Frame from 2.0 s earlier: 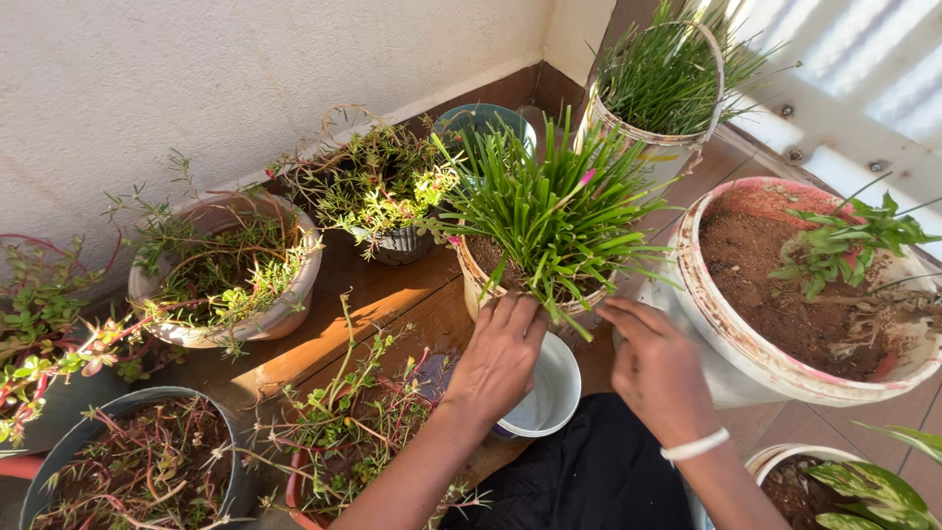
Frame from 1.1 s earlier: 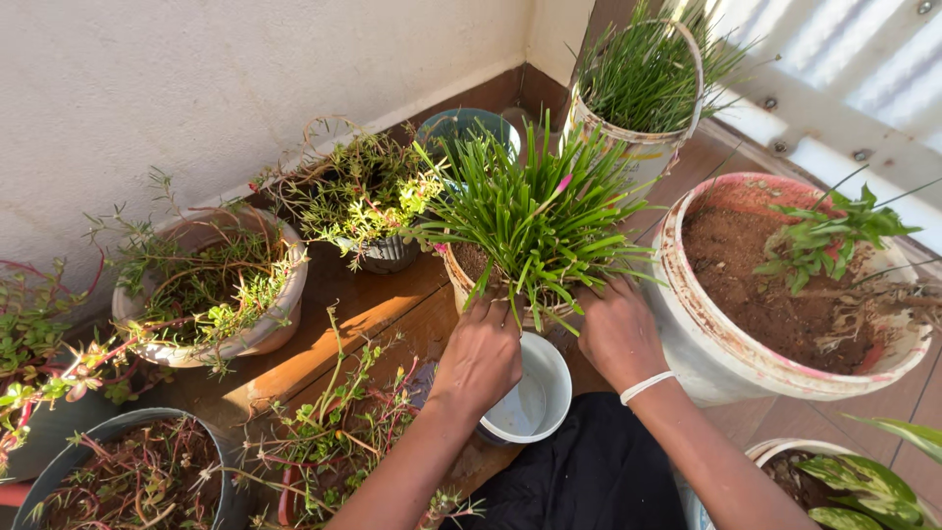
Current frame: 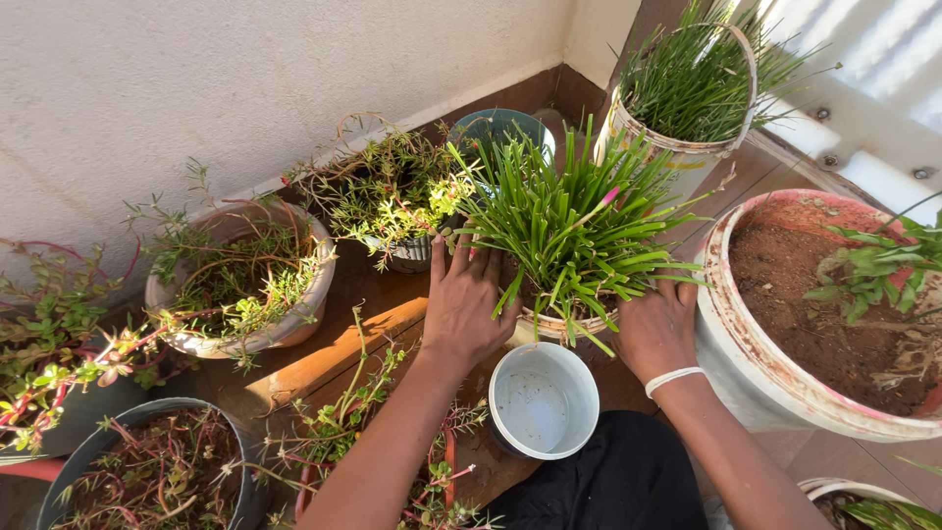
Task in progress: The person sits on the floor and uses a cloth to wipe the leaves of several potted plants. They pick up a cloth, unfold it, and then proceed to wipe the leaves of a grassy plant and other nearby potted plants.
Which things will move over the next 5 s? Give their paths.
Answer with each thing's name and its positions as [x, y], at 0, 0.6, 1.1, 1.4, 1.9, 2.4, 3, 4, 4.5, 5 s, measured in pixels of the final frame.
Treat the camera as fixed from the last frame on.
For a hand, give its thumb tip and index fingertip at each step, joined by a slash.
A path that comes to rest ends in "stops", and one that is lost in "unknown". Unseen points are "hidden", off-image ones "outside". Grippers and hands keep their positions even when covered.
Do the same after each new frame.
left hand: [520, 295]/[491, 234] [511, 275]/[497, 228] [527, 324]/[516, 276] [543, 337]/[530, 282] [571, 348]/[546, 299] [511, 349]/[504, 319] [564, 215]/[548, 225] [542, 351]/[527, 349] [536, 413]/[537, 398] [535, 398]/[536, 388]
right hand: [623, 327]/[621, 288] [608, 329]/[609, 287] [625, 330]/[611, 297] [621, 343]/[609, 308] [610, 333]/[590, 300] [631, 325]/[645, 298] [626, 195]/[627, 194] [603, 355]/[592, 350] [582, 345]/[570, 349] [600, 349]/[580, 341]

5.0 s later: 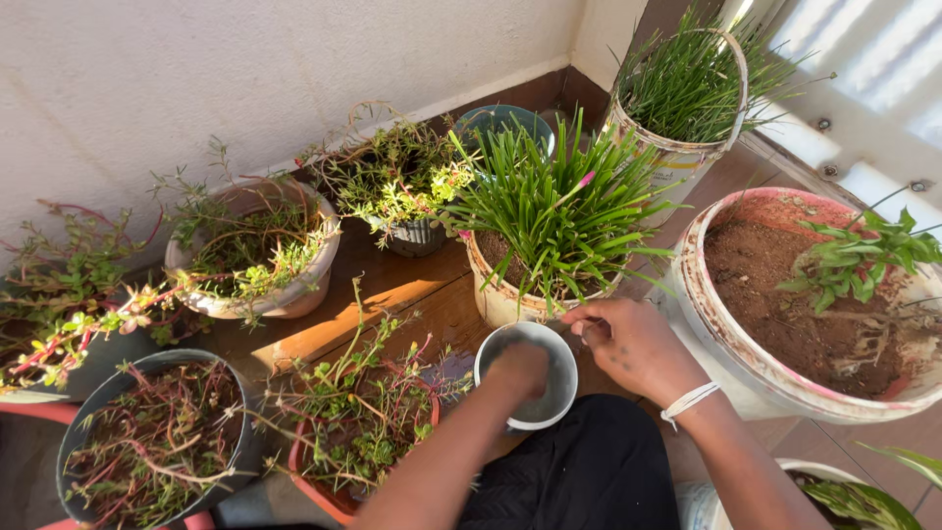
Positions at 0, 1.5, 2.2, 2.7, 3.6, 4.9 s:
left hand: [528, 383]/[530, 374] [490, 299]/[494, 319] [569, 69]/[566, 84] [571, 101]/[564, 97] [580, 148]/[550, 144] [513, 340]/[530, 336]
right hand: [586, 330]/[568, 322] [530, 342]/[548, 337] [632, 14]/[647, 32] [622, 23]/[622, 60] [609, 130]/[599, 126] [541, 345]/[538, 342]

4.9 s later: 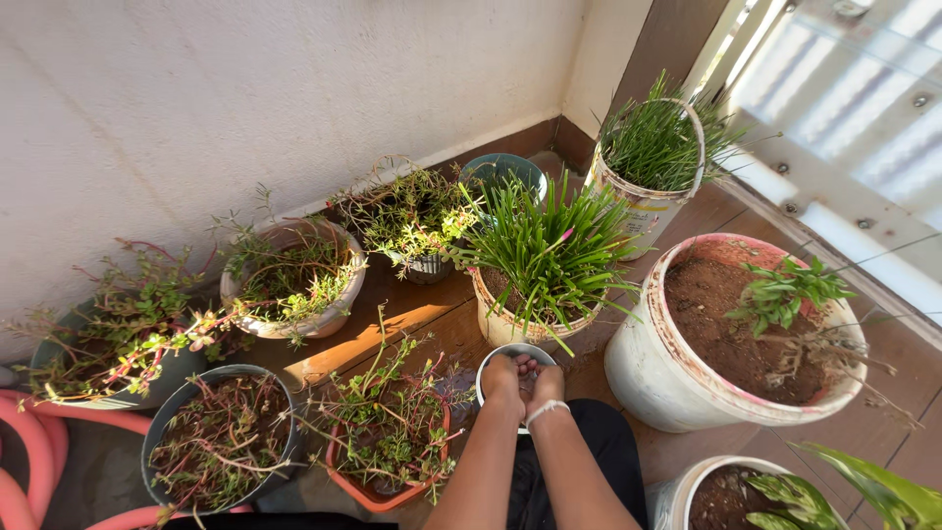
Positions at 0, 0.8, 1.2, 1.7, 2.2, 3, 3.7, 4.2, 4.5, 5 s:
left hand: [510, 360]/[526, 357] [553, 139]/[567, 143] [595, 154]/[595, 163] [564, 191]/[542, 165] [545, 142]/[546, 131] [259, 278]/[267, 228] outside outside outside outside
right hand: [535, 365]/[533, 362] [589, 118]/[592, 115] [568, 101]/[583, 99] [625, 131]/[624, 159] [605, 122]/[606, 129] [435, 201]/[416, 165] outside outside outside outside

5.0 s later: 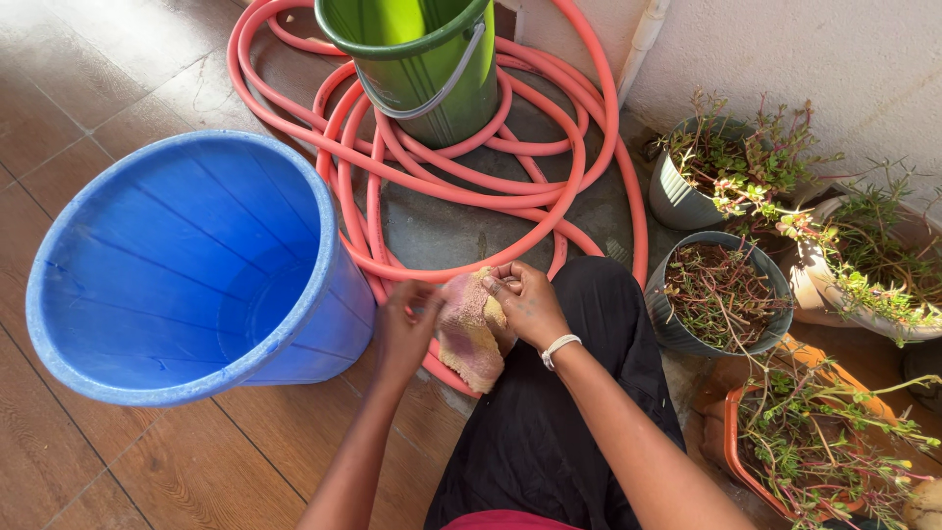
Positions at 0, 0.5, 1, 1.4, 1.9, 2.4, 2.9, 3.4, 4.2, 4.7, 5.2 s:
pink and yellow checked cloth: [471, 327] [460, 290] [456, 292] [443, 282] [468, 252] [487, 217] [463, 227] [553, 222] outside outside outside
left hand: [447, 301]/[440, 290] [373, 301]/[378, 296] [407, 283]/[410, 270] [486, 275]/[486, 245] [387, 238]/[394, 238] [372, 204]/[373, 207] [353, 198]/[359, 192] [440, 132]/[430, 129] outside outside outside
right hand: [484, 281]/[489, 280] [556, 241]/[558, 250] [558, 247]/[567, 233] [495, 265]/[493, 237] [533, 264]/[522, 252] [557, 185]/[542, 167] [556, 175]/[561, 172] [712, 226]/[721, 215] outside outside outside

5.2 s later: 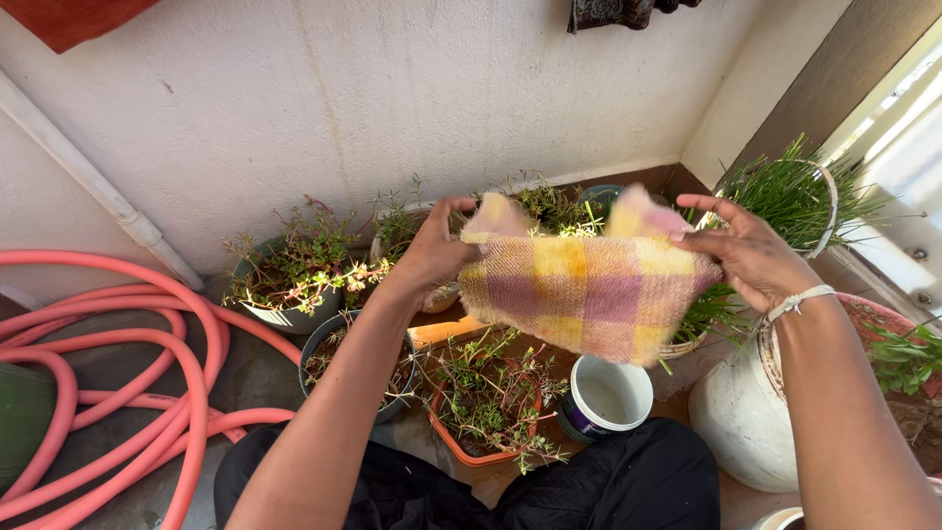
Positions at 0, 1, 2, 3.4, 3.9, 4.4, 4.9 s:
pink and yellow checked cloth: [586, 283] [569, 130] [561, 172] [565, 200] [554, 183] [562, 227] [552, 247]
left hand: [486, 254]/[469, 202] [464, 178]/[471, 104] [459, 148]/[452, 94] [461, 175]/[454, 162] [454, 184]/[454, 170] [479, 174]/[476, 178] [560, 213]/[570, 182]
right hand: [679, 241]/[680, 203] [680, 187]/[664, 167] [668, 168]/[656, 154] [708, 162]/[707, 158] [696, 169]/[698, 163] [666, 175]/[663, 176] [569, 200]/[573, 139]

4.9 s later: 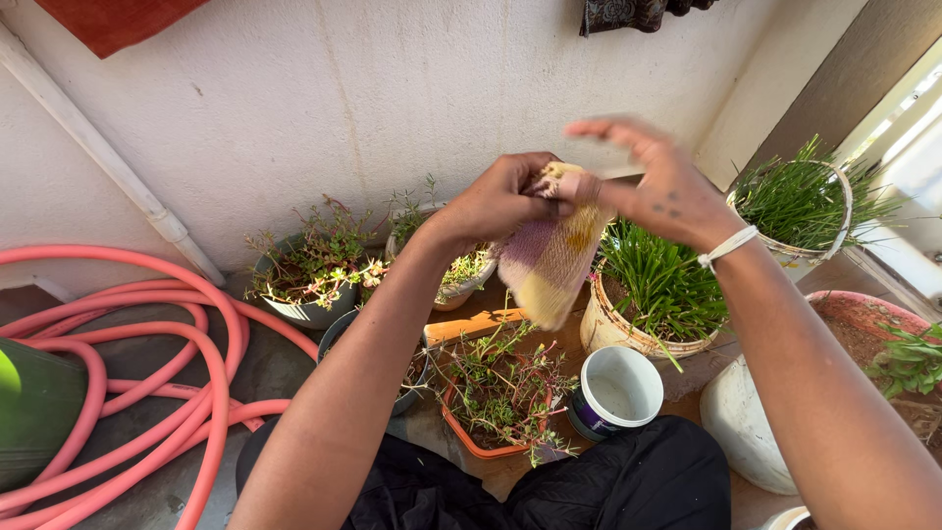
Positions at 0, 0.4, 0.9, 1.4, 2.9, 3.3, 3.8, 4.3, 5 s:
pink and yellow checked cloth: [556, 243] [606, 211] [564, 177] [581, 201] [519, 177] [520, 196] [508, 199] [550, 218] [624, 229]
left hand: [564, 211]/[574, 183] [513, 157]/[506, 149] [560, 174]/[557, 166] [507, 163]/[574, 170] [549, 177]/[540, 189] [504, 177]/[518, 167] [515, 180]/[523, 169] [588, 182]/[567, 173] [593, 169]/[596, 141]
right hand: [572, 197]/[577, 141] [594, 206]/[603, 184] [567, 191]/[547, 178] [619, 194]/[573, 181] [590, 172]/[577, 153] [611, 173]/[578, 165] [565, 188]/[607, 162] [586, 213]/[560, 198] [662, 199]/[629, 173]

